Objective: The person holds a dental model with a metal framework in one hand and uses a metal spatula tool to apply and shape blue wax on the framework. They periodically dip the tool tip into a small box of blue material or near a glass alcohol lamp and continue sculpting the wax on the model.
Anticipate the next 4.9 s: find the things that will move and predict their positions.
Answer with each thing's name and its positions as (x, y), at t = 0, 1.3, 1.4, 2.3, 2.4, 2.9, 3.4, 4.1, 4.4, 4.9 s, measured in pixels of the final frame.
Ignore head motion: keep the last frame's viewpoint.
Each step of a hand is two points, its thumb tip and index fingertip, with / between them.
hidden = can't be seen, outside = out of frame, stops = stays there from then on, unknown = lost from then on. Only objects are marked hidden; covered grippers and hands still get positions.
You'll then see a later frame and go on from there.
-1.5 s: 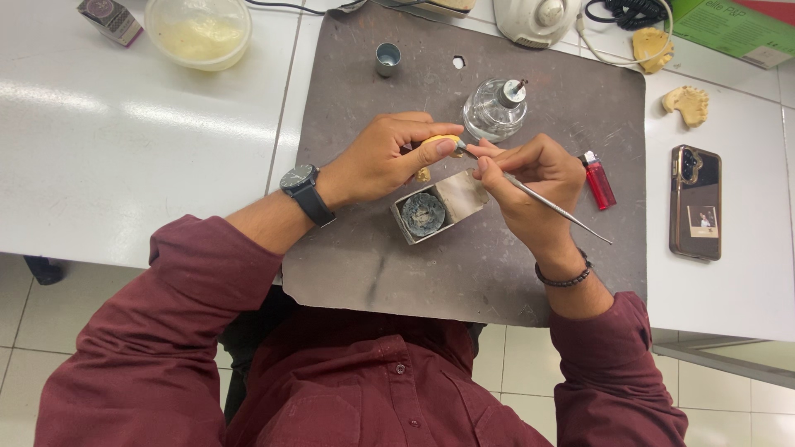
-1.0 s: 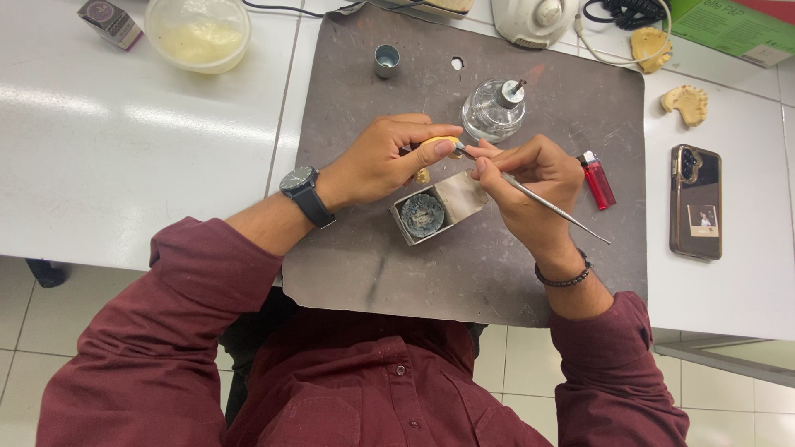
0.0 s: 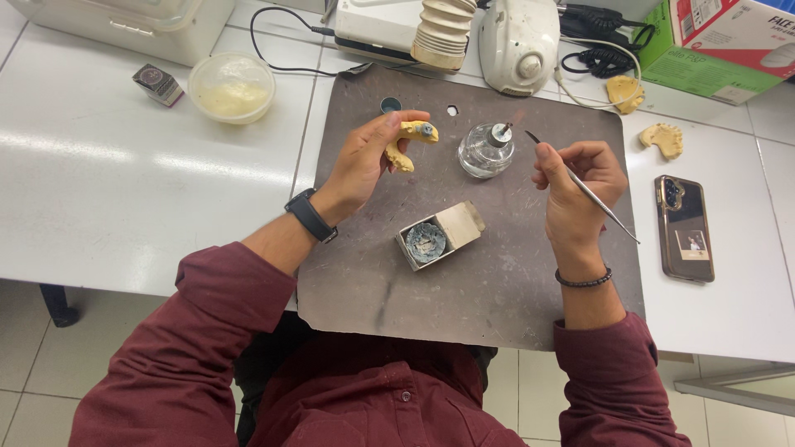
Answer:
yellow dental model with blue wax: (411, 132) (410, 138) (411, 140) (413, 148) (414, 150) (415, 150) (414, 151) (434, 173) (436, 180) (434, 185)
metal wax spatula: (583, 187) (556, 174) (555, 176) (500, 251) (496, 252) (500, 243) (566, 177) (532, 220) (523, 230) (515, 238)
left hand: (393, 115)/(428, 119) (393, 136)/(426, 133) (395, 137)/(425, 133) (406, 131)/(423, 130) (406, 132)/(423, 131) (407, 133)/(424, 133) (407, 137)/(424, 136) (436, 177)/(450, 161) (436, 191)/(449, 166) (433, 199)/(446, 170)
right hand: (544, 147)/(562, 154) (530, 148)/(538, 144) (528, 149)/(538, 146) (450, 243)/(473, 248) (449, 242)/(468, 245) (458, 239)/(475, 240) (534, 149)/(547, 149) (490, 190)/(496, 186) (480, 200)/(499, 206) (475, 202)/(491, 211)

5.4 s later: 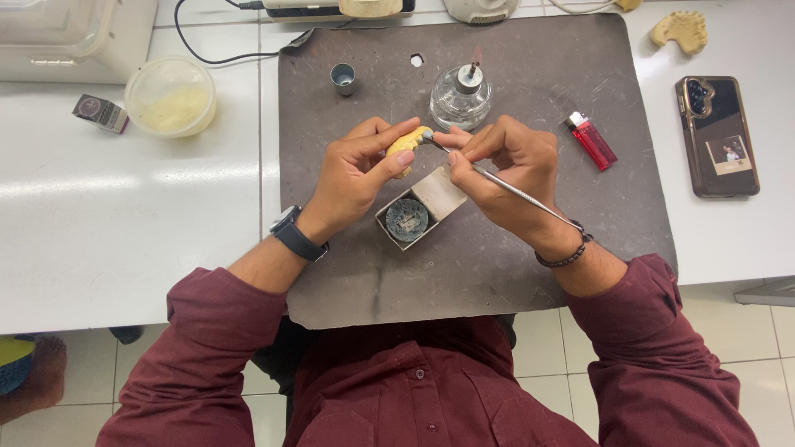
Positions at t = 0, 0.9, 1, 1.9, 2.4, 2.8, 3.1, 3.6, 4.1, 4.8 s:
yellow dental model with blue wax: (407, 142) (406, 144) (406, 144) (406, 145) (404, 145) (403, 144) (395, 138) (391, 133) (395, 131) (396, 126)
metal wax spatula: (504, 184) (503, 185) (503, 185) (503, 186) (501, 189) (500, 190) (545, 166) (528, 137) (529, 119) (533, 115)
left hand: (409, 160)/(418, 123) (406, 161)/(417, 125) (406, 161)/(417, 125) (406, 160)/(417, 125) (405, 162)/(416, 128) (403, 161)/(413, 127) (376, 135)/(401, 117) (375, 132)/(402, 114) (377, 135)/(404, 113) (387, 126)/(405, 109)
right hand: (453, 151)/(470, 162) (452, 152)/(469, 161) (452, 152)/(469, 160) (450, 152)/(467, 160) (448, 156)/(465, 164) (447, 159)/(463, 170) (495, 123)/(514, 136) (491, 106)/(500, 99) (500, 92)/(511, 90) (504, 87)/(512, 82)

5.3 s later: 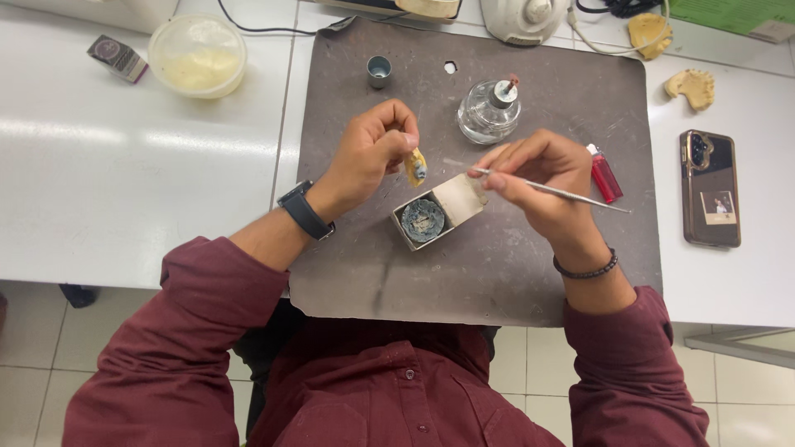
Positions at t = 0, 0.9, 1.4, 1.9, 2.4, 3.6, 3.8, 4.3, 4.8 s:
yellow dental model with blue wax: (415, 163) (403, 156) (405, 155) (418, 117) (414, 89) (434, 107) (443, 123) (448, 130) (448, 130)
metal wax spatula: (538, 186) (505, 224) (509, 225) (574, 134) (569, 155) (551, 170) (540, 189) stops
left hand: (415, 137)/(412, 138) (422, 174)/(418, 161) (424, 171)/(421, 158) (403, 95)/(424, 94) (395, 86)/(410, 75) (428, 119)/(434, 96) (440, 141)/(444, 111) (447, 151)/(452, 119) (445, 150)/(450, 120)
right hand: (492, 179)/(508, 171) (454, 208)/(472, 215) (460, 206)/(477, 213) (543, 105)/(554, 102) (514, 129)/(533, 131) (506, 148)/(524, 149) (503, 149)/(523, 157) (497, 149)/(514, 158) (493, 149)/(510, 157)

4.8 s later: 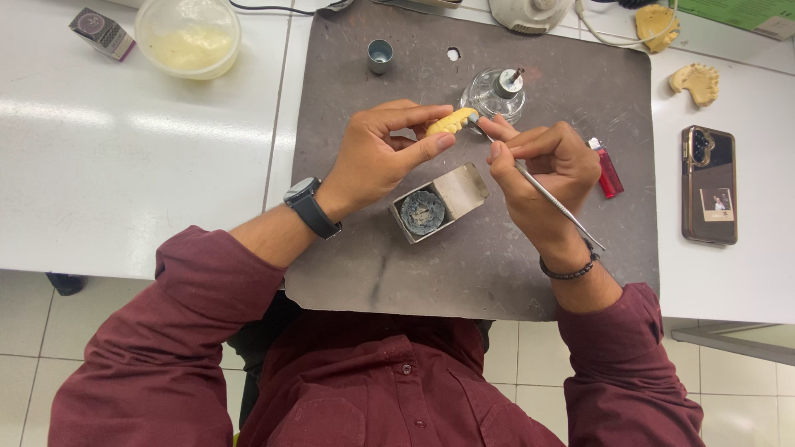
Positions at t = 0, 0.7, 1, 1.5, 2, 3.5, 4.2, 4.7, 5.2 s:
yellow dental model with blue wax: (450, 122) (449, 124) (449, 124) (449, 125) (448, 127) (418, 167) (418, 166) (419, 165) (418, 130)
metal wax spatula: (540, 187) (540, 188) (538, 187) (542, 190) (543, 194) (516, 218) (515, 219) (515, 219) (578, 140)
left hand: (447, 142)/(452, 111) (446, 144)/(451, 113) (446, 144)/(452, 113) (446, 145)/(453, 114) (444, 141)/(452, 116) (414, 151)/(426, 162) (415, 153)/(425, 164) (415, 150)/(425, 161) (417, 97)/(429, 111)
right hand: (495, 142)/(513, 150) (493, 143)/(512, 153) (495, 140)/(512, 151) (497, 142)/(514, 152) (498, 146)/(515, 157) (452, 198)/(468, 200) (452, 198)/(468, 202) (453, 199)/(468, 204) (538, 108)/(553, 104)

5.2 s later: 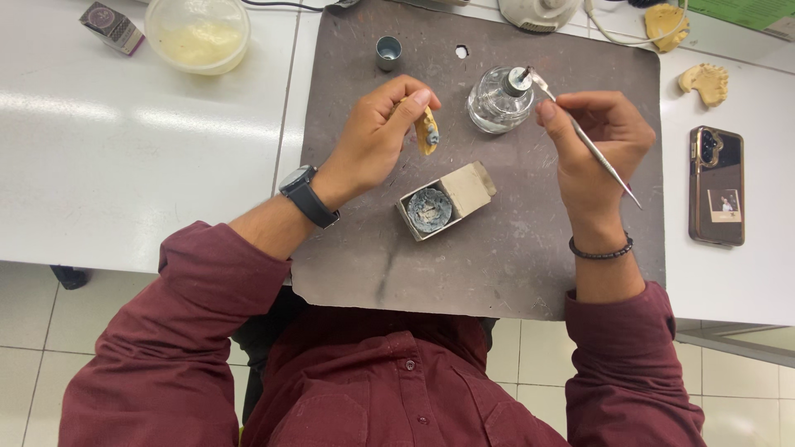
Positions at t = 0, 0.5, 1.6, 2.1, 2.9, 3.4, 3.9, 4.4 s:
yellow dental model with blue wax: (426, 128) (417, 106) (413, 102) (417, 107) (442, 131) (445, 134) stops
metal wax spatula: (586, 139) (583, 128) (513, 222) (527, 205) (544, 192) (542, 209) (528, 208) (523, 210)
left hand: (426, 94)/(437, 109) (402, 83)/(419, 87) (410, 84)/(424, 81) (415, 88)/(428, 86) (445, 122)/(456, 105) (446, 124)/(459, 109) (448, 126)/(459, 111) (446, 131)/(456, 117)
right hand: (547, 107)/(562, 103) (555, 91)/(568, 89) (461, 216)/(472, 215) (473, 200)/(488, 199) (486, 156)/(507, 163) (477, 165)/(496, 174) (474, 164)/(488, 174) (469, 167)/(485, 177)

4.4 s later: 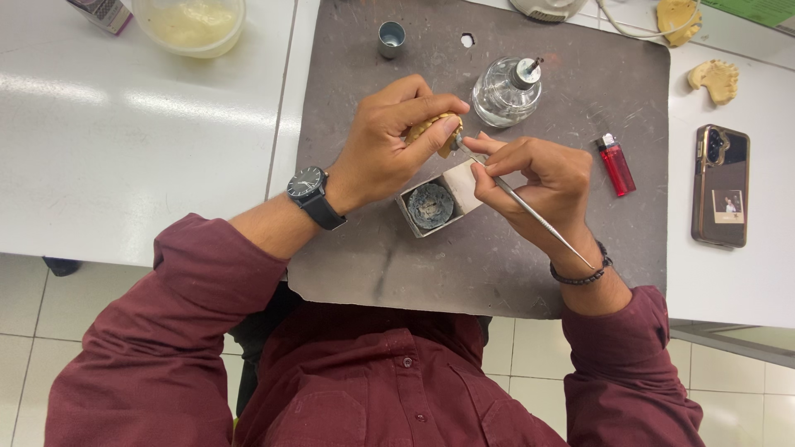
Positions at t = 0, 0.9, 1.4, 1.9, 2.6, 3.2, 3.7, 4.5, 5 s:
yellow dental model with blue wax: (447, 132) (446, 131) (446, 132) (447, 132) (447, 127) (446, 118) (447, 99) (445, 75) (442, 76)
metal wax spatula: (528, 207) (525, 207) (525, 208) (526, 208) (611, 158) (610, 154) (605, 147) (581, 127) (583, 142)
left hand: (451, 123)/(461, 109) (448, 125)/(461, 111) (448, 124)/(459, 110) (447, 123)/(460, 109) (428, 101)/(454, 100) (421, 100)/(445, 97) (422, 92)/(443, 75) (430, 92)/(433, 64) (428, 92)/(426, 67)
right hand: (474, 162)/(489, 173) (469, 165)/(485, 174) (467, 169)/(481, 174) (469, 169)/(483, 175) (567, 105)/(587, 121) (567, 103)/(584, 117) (565, 102)/(586, 106) (557, 97)/(566, 89) (546, 102)/(559, 101)

